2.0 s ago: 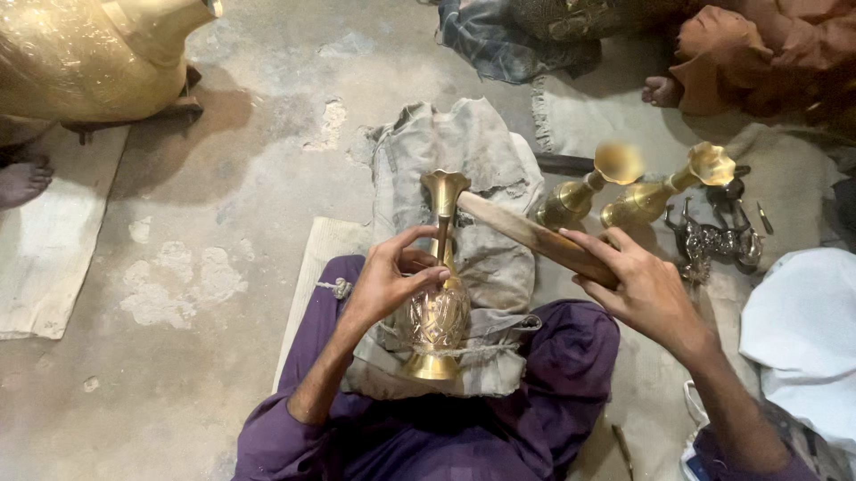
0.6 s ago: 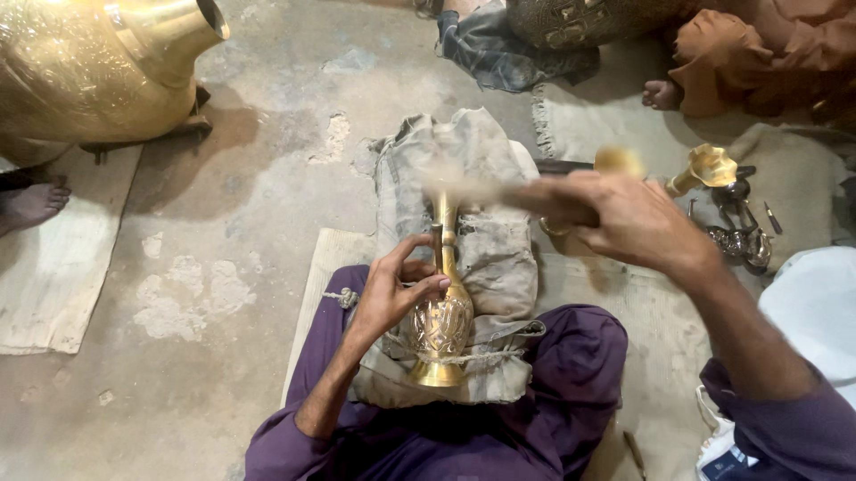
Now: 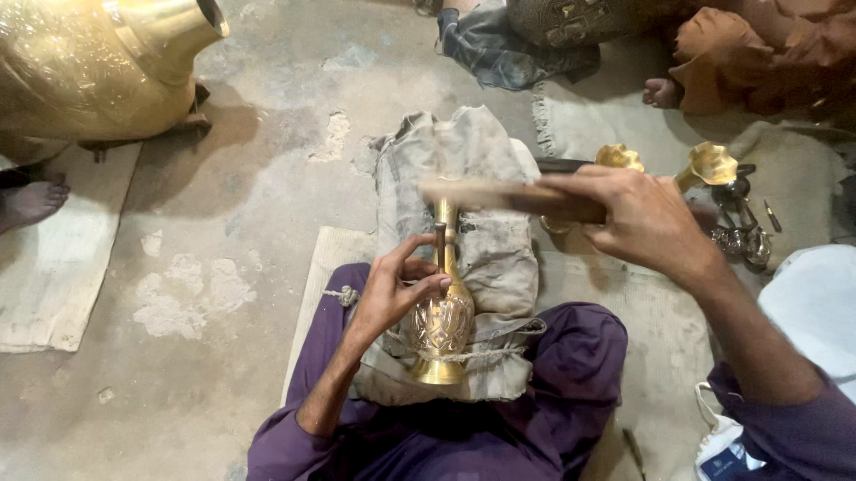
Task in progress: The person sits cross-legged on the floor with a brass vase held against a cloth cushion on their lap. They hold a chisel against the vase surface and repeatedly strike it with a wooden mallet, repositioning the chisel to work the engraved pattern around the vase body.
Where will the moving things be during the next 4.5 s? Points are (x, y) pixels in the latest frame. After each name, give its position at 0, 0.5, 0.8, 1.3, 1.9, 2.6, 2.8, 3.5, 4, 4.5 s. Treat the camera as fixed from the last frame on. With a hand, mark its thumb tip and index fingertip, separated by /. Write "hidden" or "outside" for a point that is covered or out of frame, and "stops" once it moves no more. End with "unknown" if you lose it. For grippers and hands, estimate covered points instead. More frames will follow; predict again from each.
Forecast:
wooden mallet stick: (542, 200) (545, 196) (544, 173) (549, 182) (554, 232) (554, 235) (566, 215) (550, 204) (547, 207) (547, 226)
right hand: (578, 227)/(539, 182) (587, 225)/(546, 178) (570, 225)/(556, 155) (583, 235)/(560, 166) (604, 255)/(565, 215) (601, 263)/(565, 218) (589, 256)/(557, 195) (582, 237)/(545, 192) (570, 238)/(534, 198) (594, 259)/(553, 202)

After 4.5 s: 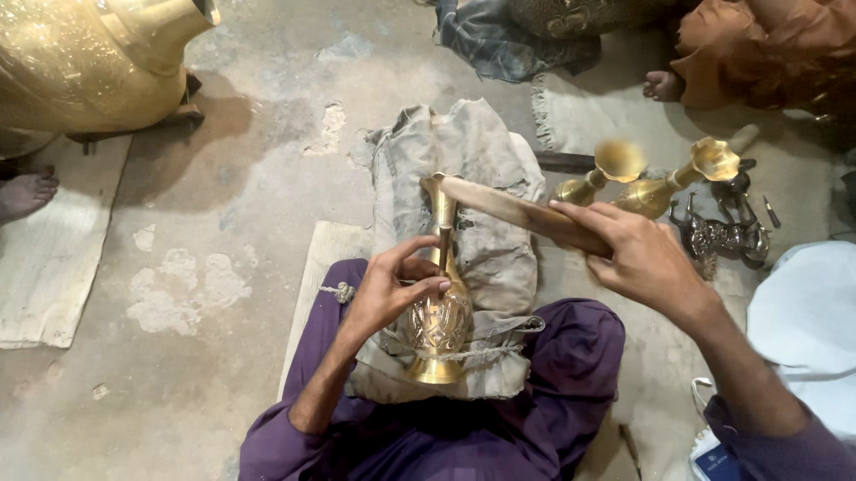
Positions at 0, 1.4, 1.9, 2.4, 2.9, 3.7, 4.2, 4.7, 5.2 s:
wooden mallet stick: (546, 222) (555, 218) (505, 325) (439, 351) (502, 349) (555, 280) (569, 225) (561, 228) (557, 250)
small metal chisel: (443, 253) (444, 255) (367, 292) (376, 290) (385, 279) (443, 279) stops
left hand: (445, 282)/(441, 239) (445, 283)/(443, 240) (396, 302)/(368, 278) (410, 292)/(377, 273) (410, 289)/(386, 258) (439, 298)/(444, 259) stops
right hand: (593, 256)/(552, 197) (590, 258)/(572, 199) (513, 364)/(515, 326) (473, 381)/(467, 340) (496, 372)/(502, 348) (563, 323)/(570, 270) (582, 281)/(575, 222) (593, 271)/(567, 217) (610, 275)/(570, 222)

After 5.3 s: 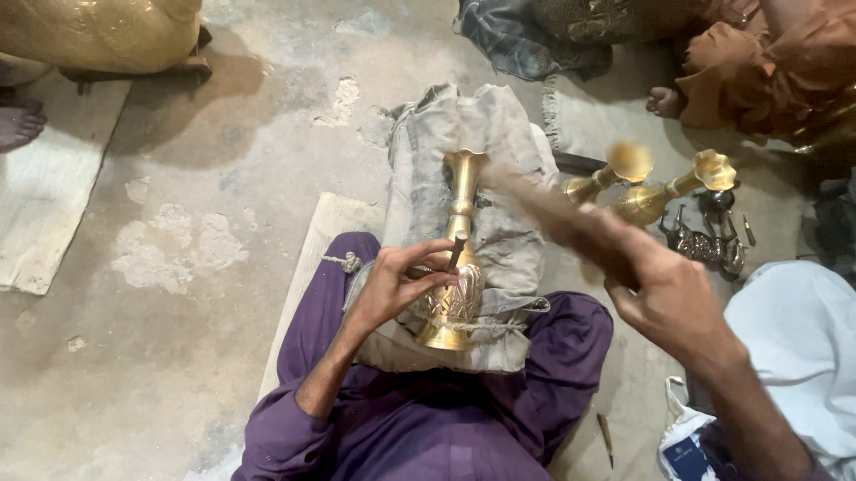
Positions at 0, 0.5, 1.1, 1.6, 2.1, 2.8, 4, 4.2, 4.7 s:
wooden mallet stick: (575, 227) (569, 230) (574, 206) (564, 218) (565, 244) (584, 206) (571, 244) (563, 237) (569, 232)
right hand: (603, 268)/(586, 207) (601, 267)/(588, 212) (607, 257)/(586, 196) (616, 261)/(589, 203) (613, 275)/(591, 228) (621, 252)/(592, 196) (624, 271)/(588, 220) (601, 278)/(581, 227) (613, 259)/(590, 207)

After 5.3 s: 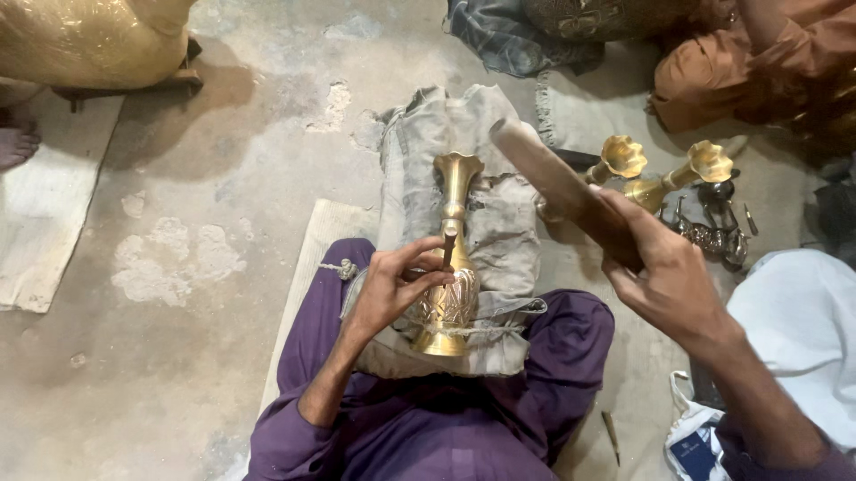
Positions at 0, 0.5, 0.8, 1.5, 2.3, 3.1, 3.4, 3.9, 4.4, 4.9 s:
wooden mallet stick: (578, 202) (568, 213) (568, 220) (569, 252) (572, 240) (571, 236) (570, 234) (572, 237) (561, 230) (582, 221)
right hand: (605, 249)/(584, 197) (607, 252)/(575, 202) (609, 249)/(584, 201) (611, 263)/(571, 224) (627, 258)/(585, 203) (625, 253)/(577, 209) (628, 247)/(579, 205) (624, 240)/(584, 205) (608, 266)/(580, 210) (611, 262)/(596, 199)

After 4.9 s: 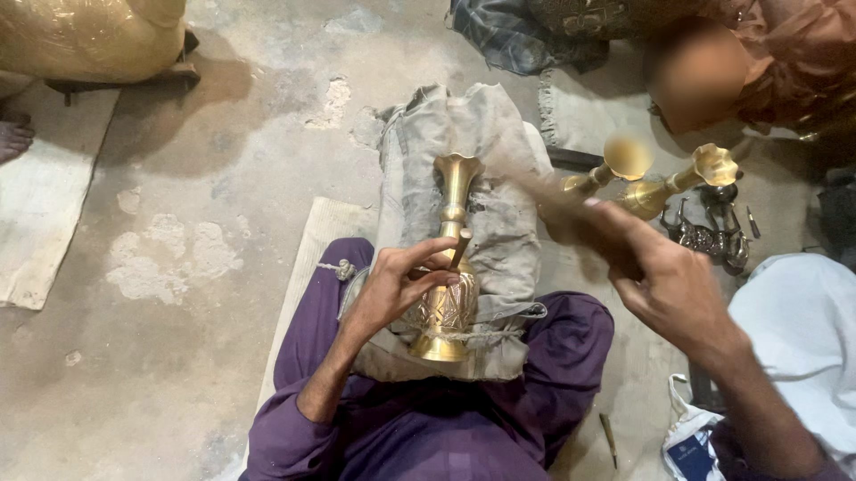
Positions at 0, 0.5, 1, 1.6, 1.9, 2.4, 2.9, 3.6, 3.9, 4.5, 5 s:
wooden mallet stick: (583, 224) (585, 211) (597, 202) (567, 242) (567, 237) (567, 238) (567, 242) (578, 225) (565, 237) stops
right hand: (612, 267)/(598, 203) (604, 255)/(589, 205) (611, 255)/(598, 205) (622, 264)/(597, 204) (617, 256)/(587, 214) (620, 256)/(582, 215) (618, 266)/(592, 209) (605, 260)/(597, 195) (610, 253)/(576, 209) (618, 255)/(590, 211) (613, 259)/(586, 211)

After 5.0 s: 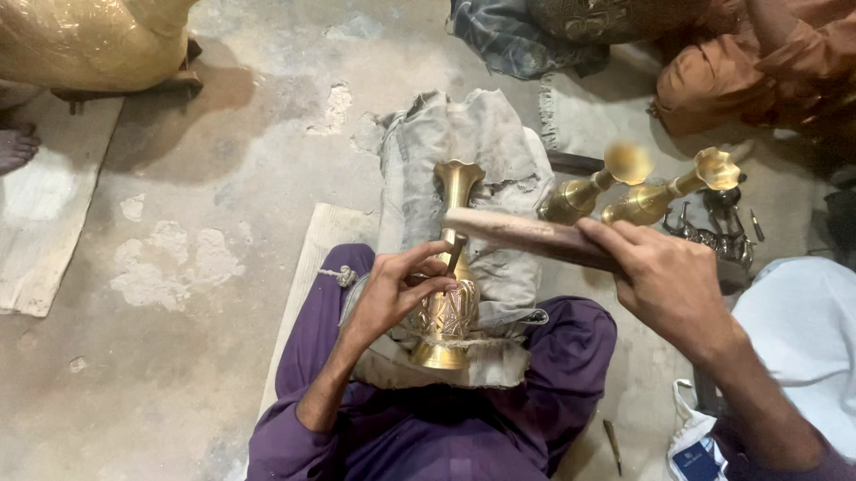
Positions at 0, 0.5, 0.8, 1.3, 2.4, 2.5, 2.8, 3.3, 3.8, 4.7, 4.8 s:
wooden mallet stick: (564, 243) (566, 245) (565, 242) (565, 243) (570, 219) (568, 241) (573, 236) (585, 204) (582, 195) (572, 246) (573, 240)
right hand: (615, 264)/(588, 216) (619, 266)/(593, 212) (622, 267)/(588, 216) (624, 267)/(589, 215) (604, 256)/(583, 198) (604, 257)/(585, 199) (614, 262)/(590, 203) (608, 253)/(593, 194) (609, 255)/(587, 199) (625, 270)/(585, 222) (615, 270)/(587, 217)

